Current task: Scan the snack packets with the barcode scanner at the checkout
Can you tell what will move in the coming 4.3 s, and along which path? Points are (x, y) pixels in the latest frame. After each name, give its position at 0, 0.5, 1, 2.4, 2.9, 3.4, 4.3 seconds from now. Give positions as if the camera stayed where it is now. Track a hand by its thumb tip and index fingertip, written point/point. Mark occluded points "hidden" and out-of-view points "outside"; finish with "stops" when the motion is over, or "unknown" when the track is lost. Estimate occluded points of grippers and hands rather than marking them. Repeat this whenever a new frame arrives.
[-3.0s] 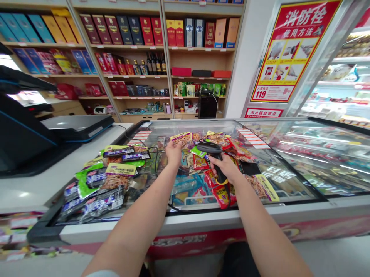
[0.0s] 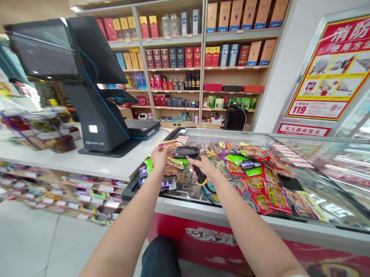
black handheld barcode scanner: (192, 157) (177, 161) (203, 153) (308, 172) (277, 158) (253, 157) (248, 163)
brown snack packet with yellow top: hidden (155, 156) hidden (165, 154) stops
red snack packet: hidden hidden hidden (258, 159) (236, 145) (227, 148) (223, 144)
right hand: (186, 160)/(190, 161) (167, 164)/(174, 167) (195, 157)/(200, 158) (301, 169)/(296, 174) (270, 157)/(269, 162) (247, 158)/(248, 163) (242, 165)/(246, 168)

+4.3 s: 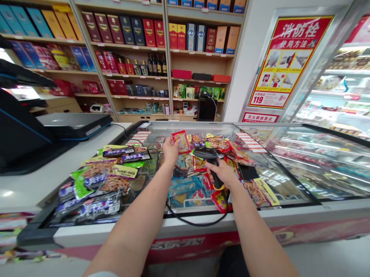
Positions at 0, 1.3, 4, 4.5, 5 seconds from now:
black handheld barcode scanner: (210, 160) (209, 160) (229, 156) stops
red snack packet: (181, 142) (180, 142) (113, 155) stops
red snack packet: hidden hidden hidden (200, 167) (193, 156)
left hand: (180, 141)/(178, 139) (179, 141)/(175, 141) (202, 166)/(198, 157) (205, 166)/(199, 159) unknown
right hand: (203, 164)/(209, 166) (202, 164)/(208, 168) (224, 157)/(221, 157) (225, 157)/(222, 158) (221, 159)/(221, 159)

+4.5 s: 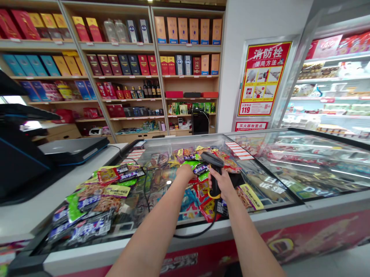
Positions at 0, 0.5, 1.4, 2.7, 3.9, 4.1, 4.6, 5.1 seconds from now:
black handheld barcode scanner: (214, 167) (212, 167) (196, 170) (195, 167) (193, 169) (192, 169) (193, 169) (165, 173)
red snack packet: (193, 179) (185, 170) (171, 152) (171, 153) (171, 154) (170, 154) (170, 155) (130, 163)
right hand: (208, 167)/(209, 168) (205, 169)/(207, 170) (188, 175)/(195, 177) (187, 171)/(193, 173) (185, 174)/(193, 179) (185, 174)/(193, 179) (185, 175)/(191, 176) (157, 178)/(163, 179)

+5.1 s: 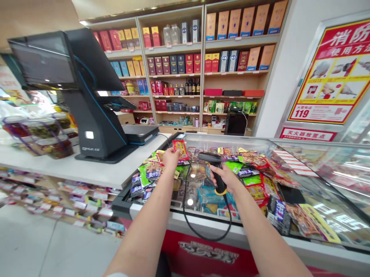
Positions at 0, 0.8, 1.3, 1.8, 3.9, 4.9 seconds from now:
black handheld barcode scanner: (214, 165) (218, 165) (264, 166) (273, 169) (244, 170) (243, 169)
red snack packet: (180, 149) (165, 157) stops
bright green snack packet: (234, 166) (234, 166) (234, 166) (240, 164) hidden (222, 149)
left hand: (179, 151)/(178, 152) (193, 153)/(191, 149) (233, 164)/(223, 161) (229, 169)/(223, 160) unknown
right hand: (208, 167)/(211, 169) (212, 166)/(213, 168) (258, 165)/(256, 167) (267, 168)/(263, 169) (238, 174)/(243, 176) (237, 175)/(242, 177)

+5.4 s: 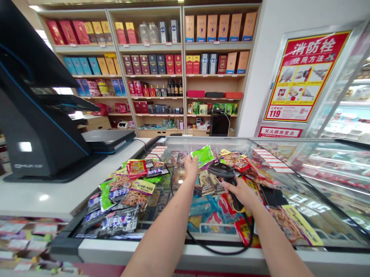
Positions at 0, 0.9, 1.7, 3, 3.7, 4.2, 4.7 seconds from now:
black handheld barcode scanner: (225, 175) (226, 175) (190, 175) (240, 183) (260, 182) (227, 174) (226, 174)
bright green snack packet: (203, 156) (203, 156) (166, 156) (137, 166) stops
red snack packet: (228, 205) (228, 205) (228, 205) (226, 201) (209, 158) (199, 152) (200, 152)
left hand: (196, 156)/(194, 159) (198, 156)/(195, 159) (159, 156)/(157, 159) (218, 185)/(214, 185) (211, 161)/(208, 160) (198, 158)/(198, 156) (198, 158)/(200, 158)
right hand: (219, 183)/(226, 185) (219, 181)/(226, 184) (182, 179)/(189, 179) (231, 186)/(232, 188) (253, 184)/(251, 186) (219, 178)/(222, 178) (219, 179)/(222, 181)

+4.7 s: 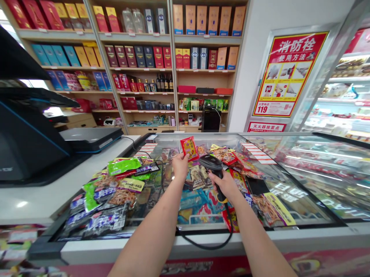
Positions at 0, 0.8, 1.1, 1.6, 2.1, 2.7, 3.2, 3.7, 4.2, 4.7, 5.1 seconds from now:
black handheld barcode scanner: (214, 168) (214, 169) (214, 170) (198, 167) (155, 185) (187, 181) (275, 184) (274, 183) (224, 163) (223, 170) (223, 169)
red snack packet: (189, 148) (189, 149) (189, 149) (166, 150) (147, 169) (122, 193) stops
black and purple snack packet: (248, 201) (248, 201) (248, 201) (248, 201) (248, 201) (248, 201) (243, 196) (218, 164) (193, 149) (193, 152) (196, 151)
left hand: (188, 154)/(190, 154) (189, 155)/(191, 154) (190, 155)/(191, 155) (165, 156)/(167, 155) unknown
right hand: (208, 174)/(211, 175) (207, 174)/(212, 177) (207, 174)/(212, 176) (190, 171)/(195, 174) (143, 192)/(153, 190) (176, 187)/(182, 186) (266, 186)/(263, 187) (268, 185)/(262, 183) (218, 166)/(220, 168) (216, 173)/(219, 176) (217, 173)/(220, 178)

